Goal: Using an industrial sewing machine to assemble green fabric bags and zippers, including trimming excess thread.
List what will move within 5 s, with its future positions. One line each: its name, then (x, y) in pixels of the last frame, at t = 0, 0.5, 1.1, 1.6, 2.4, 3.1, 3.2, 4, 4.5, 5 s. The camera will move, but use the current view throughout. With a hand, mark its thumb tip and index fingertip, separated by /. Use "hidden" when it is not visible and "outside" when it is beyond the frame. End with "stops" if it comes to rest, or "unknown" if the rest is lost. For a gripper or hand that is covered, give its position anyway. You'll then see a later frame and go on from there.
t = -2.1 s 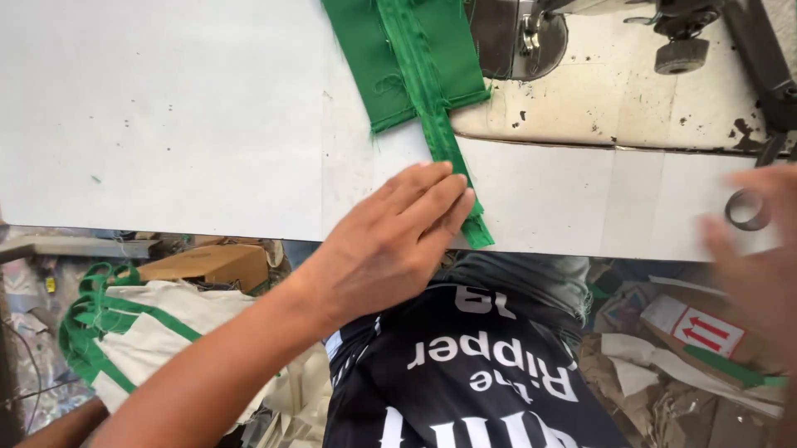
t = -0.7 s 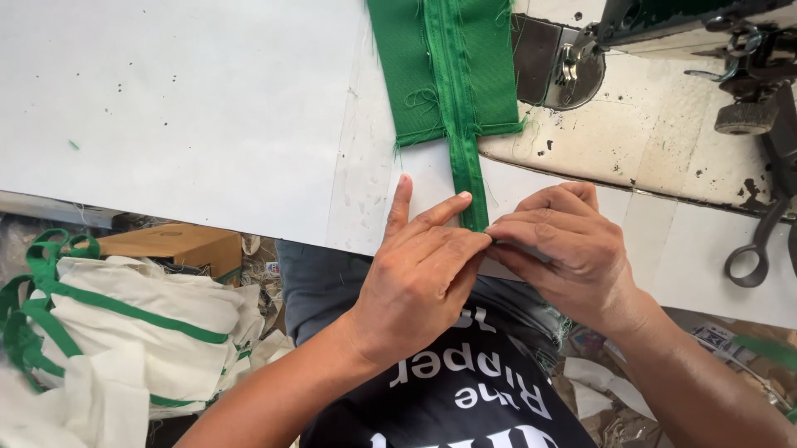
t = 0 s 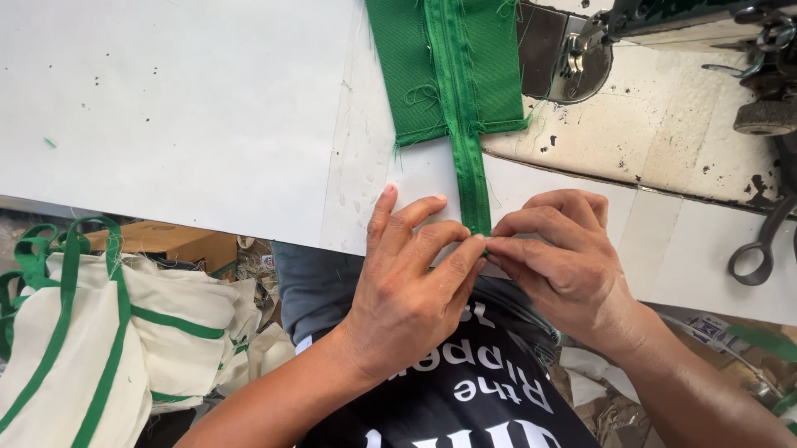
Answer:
green fabric zipper panel: (448, 60) (448, 58) (447, 60) (448, 56) (448, 60) outside (358, 0) (335, 36) (334, 33) (332, 20)
left hand: (477, 249)/(475, 245) (473, 251)/(468, 251) (474, 249)/(464, 260) (471, 240)/(467, 246) (465, 270)/(469, 258) (437, 206)/(476, 184) (464, 211)/(504, 182) (523, 144)/(547, 125) (500, 155)/(542, 134) (507, 129)/(560, 109)
right hand: (490, 248)/(482, 244) (491, 252)/(487, 247) (496, 247)/(495, 245) (490, 244)/(493, 242) (497, 244)/(499, 250) (617, 159)/(654, 113) (723, 121)/(734, 147) (531, 207)/(561, 128) (539, 211)/(562, 131) (532, 210)/(566, 113)

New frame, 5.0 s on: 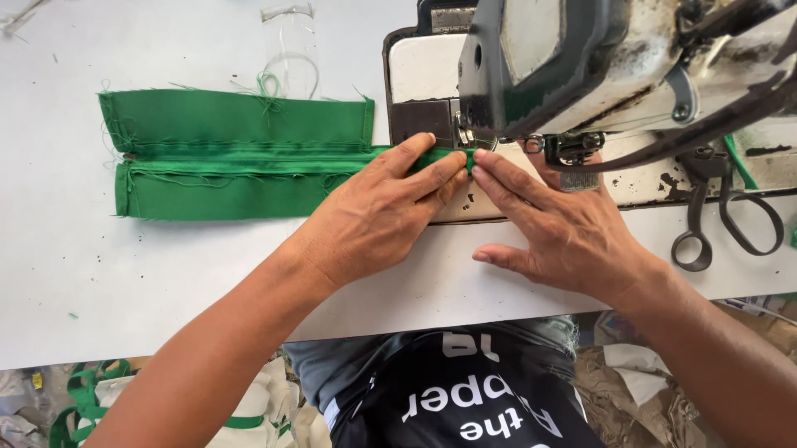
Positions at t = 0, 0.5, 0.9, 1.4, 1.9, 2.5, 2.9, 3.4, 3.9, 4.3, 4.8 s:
green fabric zipper panel: (261, 162) (256, 156) (258, 153) (262, 161) (289, 148) (277, 144) (263, 137) (259, 138) (250, 133) (259, 130) (258, 132)
left hand: (426, 199)/(464, 171) (424, 191)/(457, 157) (430, 188)/(457, 154) (441, 187)/(461, 150) (441, 181)/(459, 150) (431, 179)/(456, 151) (428, 189)/(460, 147) (420, 189)/(455, 145) (420, 190)/(452, 148) (420, 190)/(455, 151) (428, 188)/(456, 153)
right hand: (475, 254)/(474, 170) (476, 243)/(473, 151) (471, 233)/(474, 146) (471, 236)/(475, 149) (464, 245)/(477, 148) (469, 241)/(477, 146) (475, 235)/(485, 140) unknown

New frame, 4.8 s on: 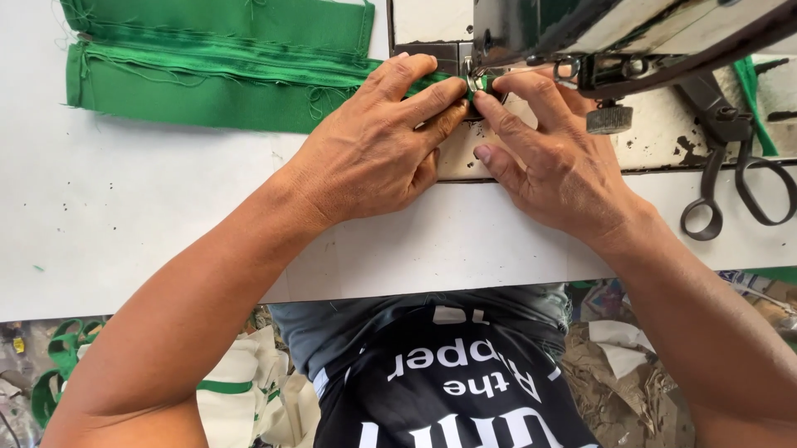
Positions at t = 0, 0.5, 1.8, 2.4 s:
left hand: (433, 139)/(465, 100) (445, 147)/(462, 112) (435, 161)/(463, 92) (445, 156)/(456, 97)
right hand: (483, 144)/(478, 102) (463, 174)/(474, 108) (448, 225)/(479, 138) (456, 200)/(498, 126)

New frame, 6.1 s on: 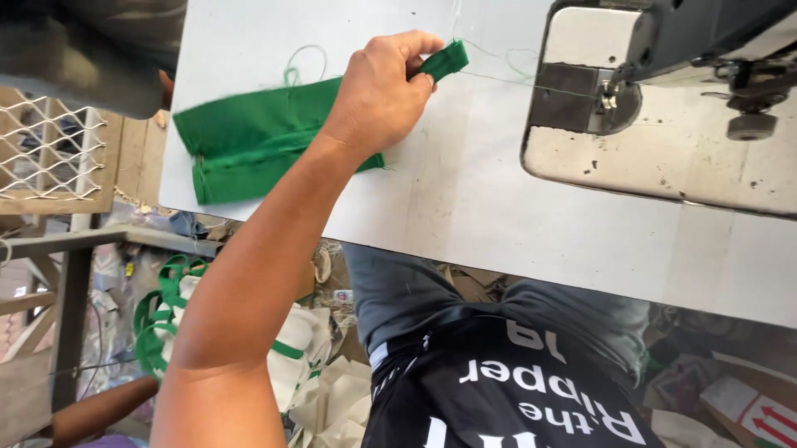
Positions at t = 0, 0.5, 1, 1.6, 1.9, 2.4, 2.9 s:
green fabric zipper panel: (286, 143) (309, 162) (301, 155) (326, 170) (324, 172) (331, 177) (486, 222)
large black scissors: hidden (517, 253) (484, 216) (488, 226) (483, 225) (551, 281) (590, 313)
left hand: (420, 81)/(444, 54) (454, 60)/(459, 57) (441, 78)/(438, 72) (458, 82)/(454, 98) (456, 84)/(455, 100) (431, 183)/(416, 157) (468, 221)/(453, 183)

